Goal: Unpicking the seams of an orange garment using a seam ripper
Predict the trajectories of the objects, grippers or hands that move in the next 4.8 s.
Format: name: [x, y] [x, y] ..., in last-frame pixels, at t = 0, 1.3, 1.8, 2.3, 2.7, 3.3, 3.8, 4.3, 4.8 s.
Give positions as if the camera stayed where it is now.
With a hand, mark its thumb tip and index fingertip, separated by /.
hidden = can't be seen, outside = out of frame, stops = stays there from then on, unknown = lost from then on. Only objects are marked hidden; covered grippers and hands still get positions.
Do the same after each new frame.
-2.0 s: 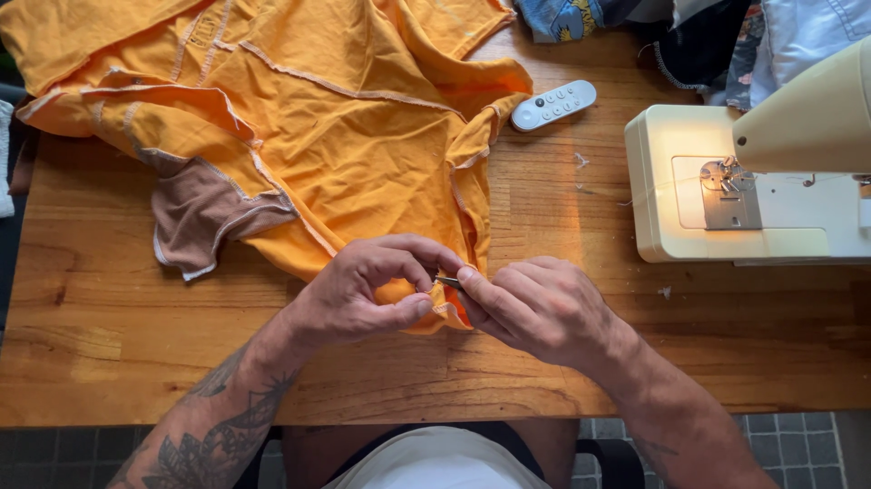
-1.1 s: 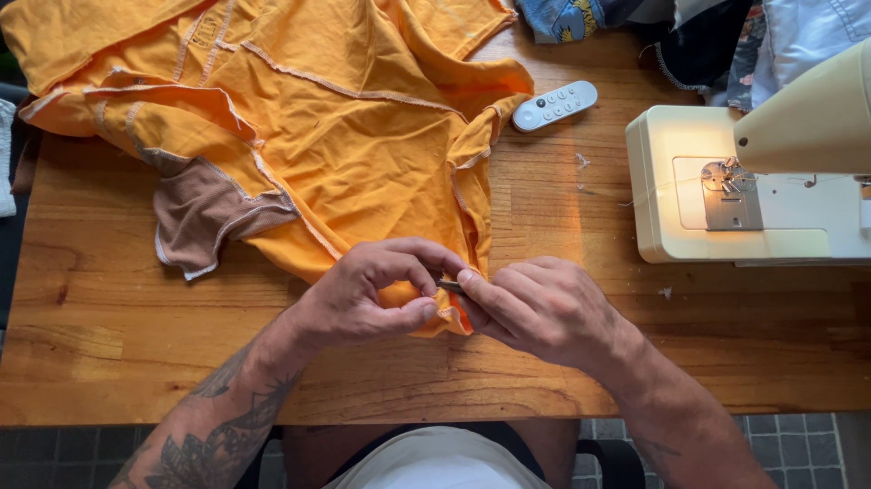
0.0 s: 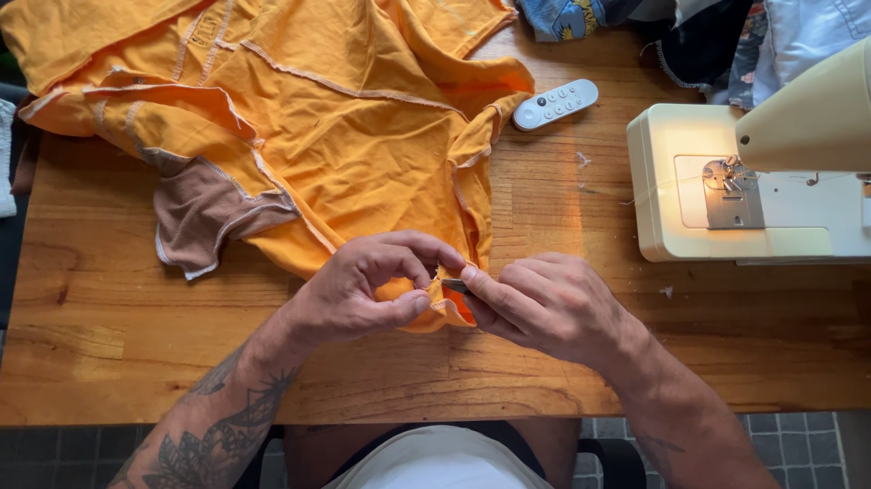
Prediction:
left hand: [431, 300]/[424, 299] [431, 308]/[421, 307] [432, 308]/[423, 306] [430, 312]/[423, 310] [432, 318]/[424, 312] [433, 324]/[424, 317] [426, 318]/[416, 313] stops

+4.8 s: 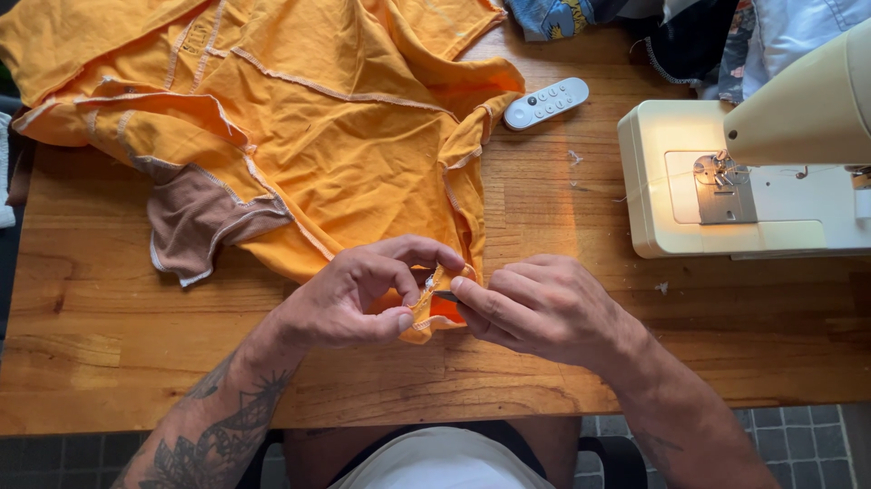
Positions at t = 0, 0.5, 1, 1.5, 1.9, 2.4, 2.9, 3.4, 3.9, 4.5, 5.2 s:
orange garment with brown patch: [312, 147] [312, 147] [311, 147] [311, 148] [309, 150] [288, 165] [301, 162] [289, 163] [290, 126] [295, 127] [303, 128]
blue-handled thread snips: [452, 296] [453, 296] [452, 298] [443, 299] [494, 263] [436, 369] [431, 412] [429, 320] [435, 305] [454, 252] [469, 245]
left hand: [416, 322]/[407, 318] [416, 323]/[407, 319] [415, 328]/[406, 321] [418, 332]/[411, 327] [418, 337]/[411, 328] [378, 375]/[381, 375] [408, 376]/[366, 361] [400, 268]/[413, 260] [407, 276]/[417, 258] [412, 218]/[415, 191] [428, 260]/[436, 231]
right hand: [466, 302]/[454, 285] [467, 300]/[456, 285] [465, 306]/[454, 288] [463, 302]/[446, 288] [480, 274]/[469, 232] [408, 376]/[405, 366] [413, 413]/[409, 384] [434, 301]/[414, 295] [421, 292]/[401, 283] [425, 285]/[428, 239] [451, 257]/[455, 239]

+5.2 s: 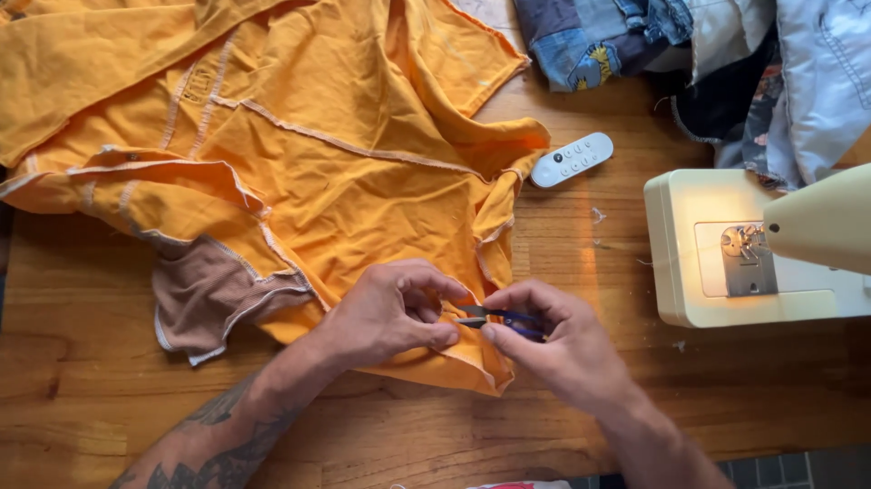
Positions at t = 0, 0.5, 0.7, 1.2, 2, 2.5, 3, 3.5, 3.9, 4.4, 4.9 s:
blue-handled thread snips: [502, 321] [494, 318] [502, 320] [477, 317] [464, 320] [477, 323] [461, 321] [467, 321] [464, 323] [477, 321] [495, 307]
left hand: [461, 336]/[466, 301] [458, 334]/[465, 301] [457, 338]/[464, 300] [456, 342]/[463, 302] [457, 346]/[463, 308] [456, 348]/[466, 307] stops
right hand: [485, 334]/[487, 312] [493, 333]/[489, 312] [500, 338]/[494, 301] [480, 331]/[479, 299] [480, 335]/[472, 305] [477, 335]/[474, 302] [480, 337]/[466, 312] [484, 337]/[474, 310] [484, 334]/[473, 320] [499, 330]/[472, 303] [480, 323]/[470, 302]

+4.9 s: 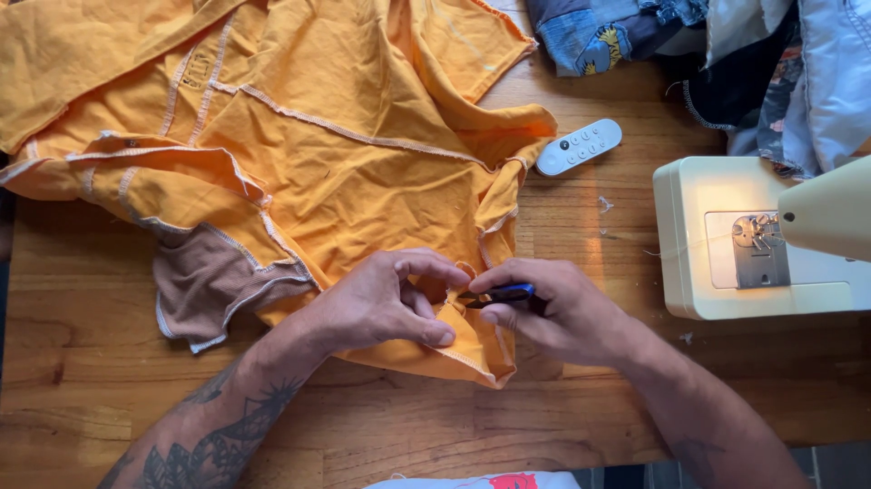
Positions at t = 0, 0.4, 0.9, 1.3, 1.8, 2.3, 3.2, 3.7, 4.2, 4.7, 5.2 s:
blue-handled thread snips: [495, 295] [486, 277] [484, 270] stops
left hand: [451, 340]/[466, 284] [451, 340]/[463, 288] [450, 343]/[461, 290] [450, 346]/[465, 289] [448, 348]/[464, 286] [447, 349]/[461, 283] [446, 352]/[463, 280] stops
right hand: [480, 311]/[471, 290] [471, 287]/[451, 277] [476, 274]/[457, 272] [480, 270]/[461, 272] [476, 274]/[460, 272] [478, 271]/[460, 273] [478, 272]/[456, 268] [471, 281]/[454, 276] [473, 274]/[451, 271] [478, 272]/[456, 272] [485, 271]/[463, 273]

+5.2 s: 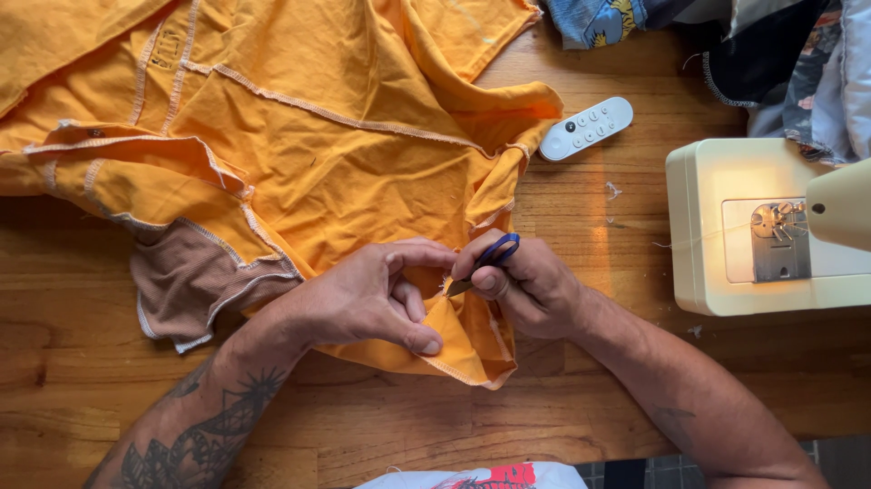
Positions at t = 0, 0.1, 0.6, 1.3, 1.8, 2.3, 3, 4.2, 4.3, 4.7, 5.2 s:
blue-handled thread snips: [483, 264] [483, 264] [482, 268] [502, 276] [500, 284] [489, 299] stops
left hand: [436, 350]/[457, 273] [436, 352]/[459, 274] [434, 350]/[456, 273] [464, 326]/[464, 300] [456, 333]/[456, 309] [454, 353]/[458, 307] [451, 358]/[463, 302] [451, 364]/[464, 301] [447, 358]/[460, 297] [448, 362]/[464, 300] [452, 366]/[466, 305]
right hand: [482, 267]/[460, 269] [481, 268]/[459, 272] [469, 278]/[450, 272] [502, 281]/[473, 279] [496, 290]/[465, 285] [481, 308]/[456, 302] [482, 312]/[454, 306] [466, 319]/[449, 308] [477, 309]/[455, 299] [478, 310]/[452, 303] [468, 315]/[448, 304]

